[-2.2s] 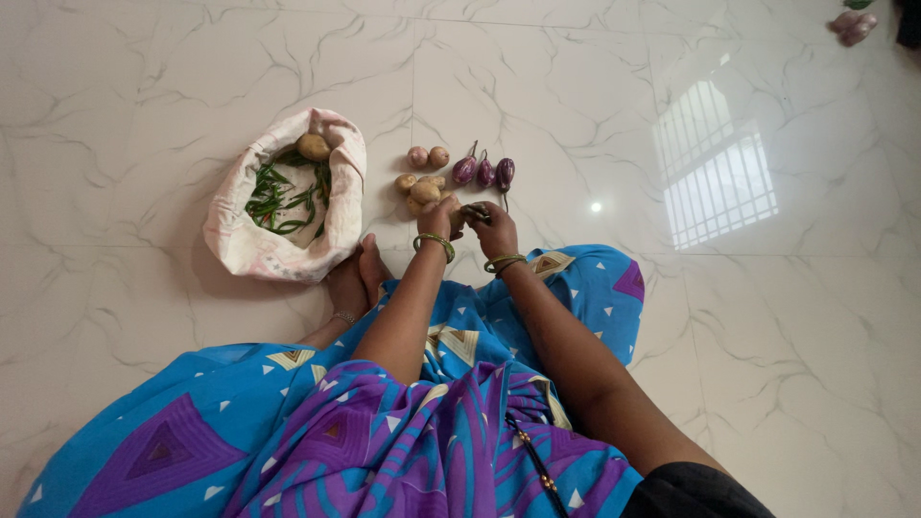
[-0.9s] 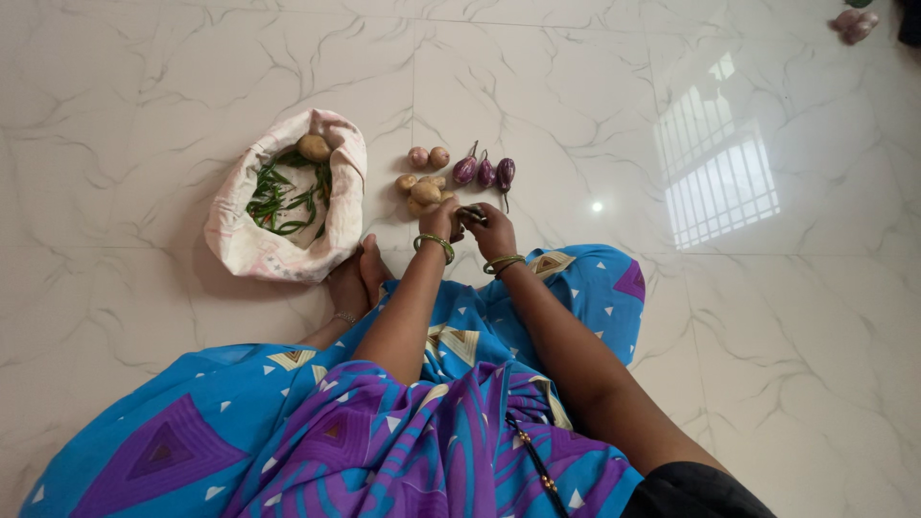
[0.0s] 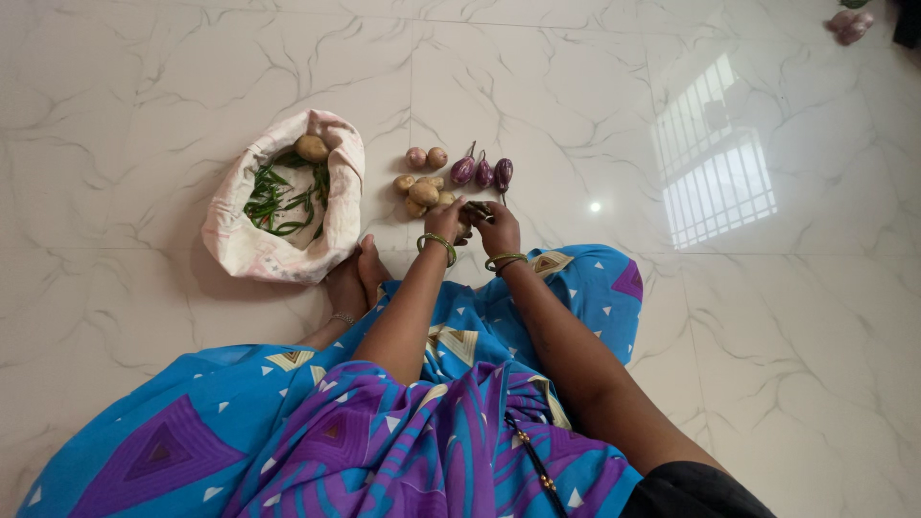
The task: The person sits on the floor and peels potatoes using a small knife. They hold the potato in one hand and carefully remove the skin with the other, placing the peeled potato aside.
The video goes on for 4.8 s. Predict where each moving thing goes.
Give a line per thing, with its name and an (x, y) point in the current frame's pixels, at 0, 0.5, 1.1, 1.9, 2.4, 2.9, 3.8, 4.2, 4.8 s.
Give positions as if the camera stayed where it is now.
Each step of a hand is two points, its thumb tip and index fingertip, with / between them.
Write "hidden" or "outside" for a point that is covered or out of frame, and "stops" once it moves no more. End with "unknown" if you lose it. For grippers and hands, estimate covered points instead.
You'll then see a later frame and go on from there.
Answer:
small dark green scraping tool: (476, 210) (471, 218) (464, 224) (463, 222) (475, 211) (476, 210) (479, 208) (474, 209) (470, 213)
left hand: (467, 193)/(463, 215) (461, 199)/(458, 209) (443, 195)/(445, 201) (438, 196)/(443, 205) (456, 197)/(461, 210) (457, 199)/(461, 210) (462, 194)/(465, 209) (458, 196)/(463, 210) (457, 196)/(458, 206)
right hand: (476, 218)/(480, 207) (471, 222)/(471, 209) (461, 230)/(458, 220) (461, 229)/(461, 217) (470, 217)/(473, 207) (473, 219)/(473, 205) (477, 216)/(476, 206) (472, 218)/(474, 204) (468, 219)/(471, 208)

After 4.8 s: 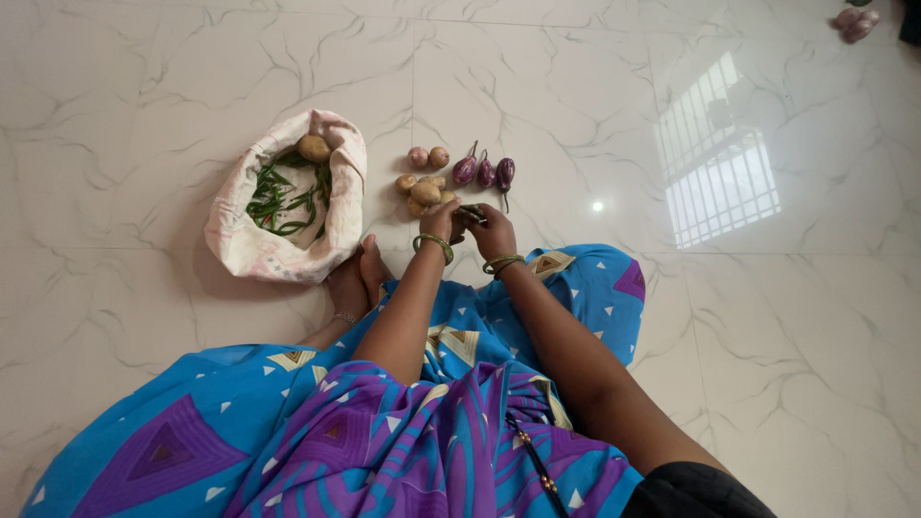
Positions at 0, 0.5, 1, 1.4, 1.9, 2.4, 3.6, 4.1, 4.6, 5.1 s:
left hand: (458, 197)/(459, 207) (449, 193)/(448, 202) (451, 198)/(451, 208) (454, 200)/(456, 208) (436, 188)/(443, 203) (435, 185)/(438, 197) (464, 198)/(466, 211) (463, 200)/(462, 211) (451, 197)/(442, 204) (457, 201)/(458, 210)

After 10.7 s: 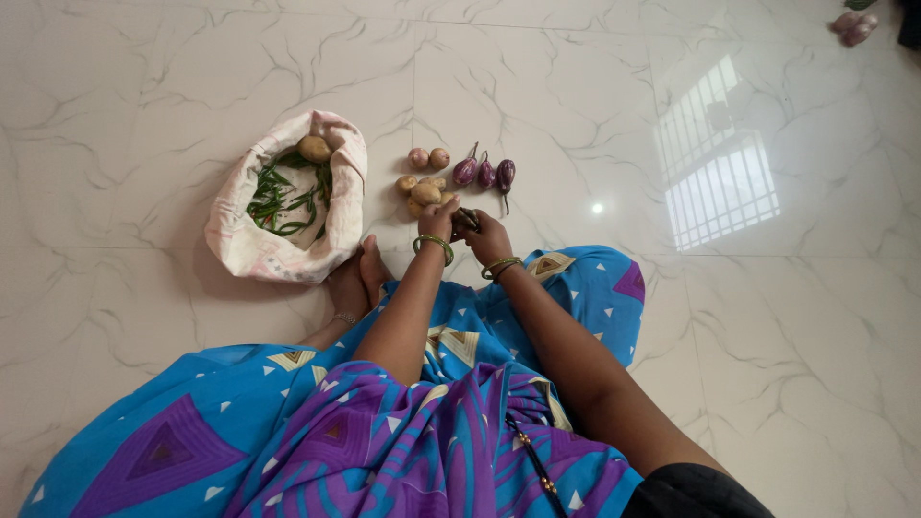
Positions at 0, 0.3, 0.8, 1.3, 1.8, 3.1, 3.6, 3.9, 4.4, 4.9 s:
small dark green scraping tool: (466, 220) (483, 209) (474, 217) (469, 216) (478, 216) (484, 210) (482, 208) (477, 208) (439, 242) (449, 239)
oval brown potato: (452, 226) (462, 224) (455, 225) (449, 223) (464, 221) (396, 198) (392, 206) stops
large round brown potato: (314, 148) (314, 148) (314, 148) (314, 148) (314, 148) (314, 148) (314, 148) (314, 148) (272, 163) (277, 182)
left hand: (456, 195)/(454, 209) (468, 199)/(461, 215) (463, 201)/(453, 205) (452, 194)/(446, 204) (467, 194)/(460, 209) (411, 212)/(390, 195) (402, 196)/(397, 181) (336, 171)/(326, 160) (296, 189)/(267, 146) (293, 191)/(251, 176)
right hand: (464, 230)/(464, 219) (478, 218)/(479, 211) (469, 226)/(470, 214) (464, 226)/(464, 218) (473, 227)/(470, 223) (479, 218)/(479, 220) (478, 216)/(478, 215) (472, 218)/(472, 215) (436, 253)/(430, 246) (446, 251)/(444, 250)

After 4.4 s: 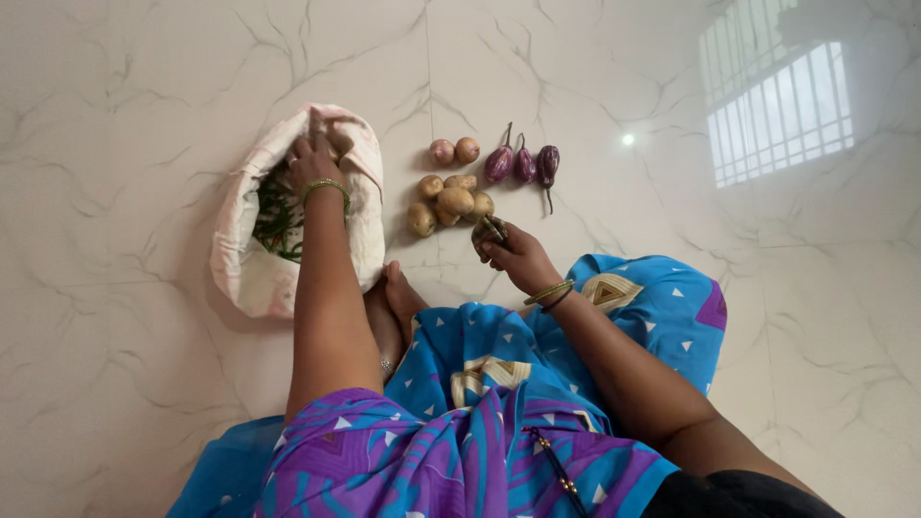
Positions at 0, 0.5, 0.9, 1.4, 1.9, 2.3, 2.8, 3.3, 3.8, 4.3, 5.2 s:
small dark green scraping tool: (489, 233) (499, 230) (518, 198) (528, 205) (522, 203) (518, 207) (531, 196) (516, 210) stops
large round brown potato: (321, 148) (325, 167) (434, 163) (505, 231) (507, 222) (501, 213) (505, 218) stops
left hand: (343, 171)/(315, 127) (340, 174)/(299, 158) (442, 155)/(432, 151) (510, 200)/(514, 207) (507, 187)/(506, 200) (502, 183)/(501, 196) (510, 187)/(504, 199) (508, 184)/(498, 195) (515, 187)/(502, 199) (517, 188)/(512, 210) (508, 188)/(501, 204)
right hand: (486, 245)/(480, 237) (496, 242)/(494, 240) (511, 208)/(517, 213) (521, 214)/(528, 215) (523, 209)/(528, 207) (515, 216)/(524, 216) (527, 204)/(534, 206) (518, 211)/(521, 206) stops

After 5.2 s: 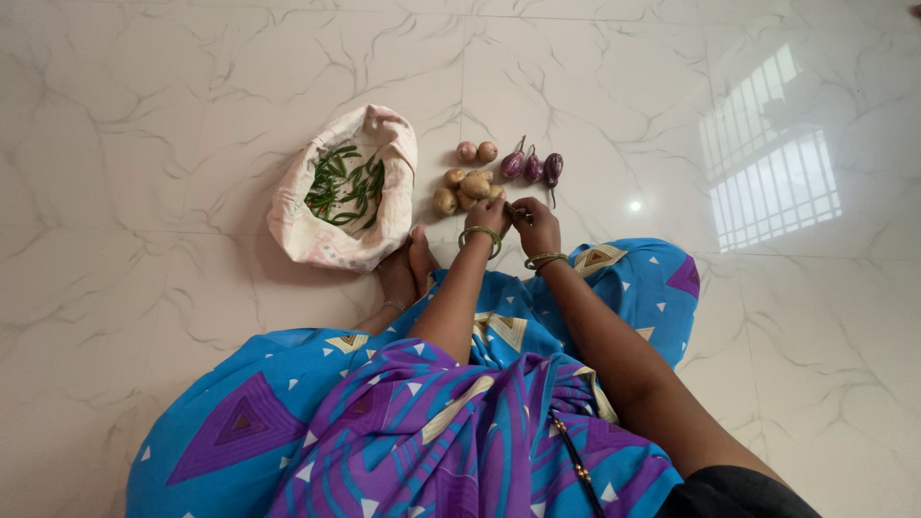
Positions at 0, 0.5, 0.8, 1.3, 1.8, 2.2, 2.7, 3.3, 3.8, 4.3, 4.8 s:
small dark green scraping tool: (515, 211) (524, 207) (526, 207) (505, 221) (521, 213) (503, 227) (524, 213) (493, 227) (512, 217) (493, 225) (515, 216)
large round brown potato: (499, 222) (506, 221) (507, 216) (489, 217) (505, 225) (489, 220) (510, 227) (483, 225) (495, 217) (480, 217) (499, 223)
left hand: (505, 192)/(499, 209) (512, 193)/(506, 215) (509, 191)/(507, 211) (492, 189)/(492, 198) (510, 191)/(513, 207) (491, 183)/(490, 199) (519, 191)/(518, 208) (478, 173)/(486, 177) (500, 193)/(498, 196) (472, 183)/(480, 188) (501, 194)/(506, 204)
right hand: (515, 217)/(516, 207) (521, 211)/(521, 202) (521, 213)/(521, 201) (505, 229)/(501, 214) (520, 218)/(518, 207) (507, 228)/(498, 218) (524, 214)/(520, 202) (497, 234)/(482, 229) (520, 223)/(511, 215) (500, 233)/(494, 220) (518, 219)/(516, 209)

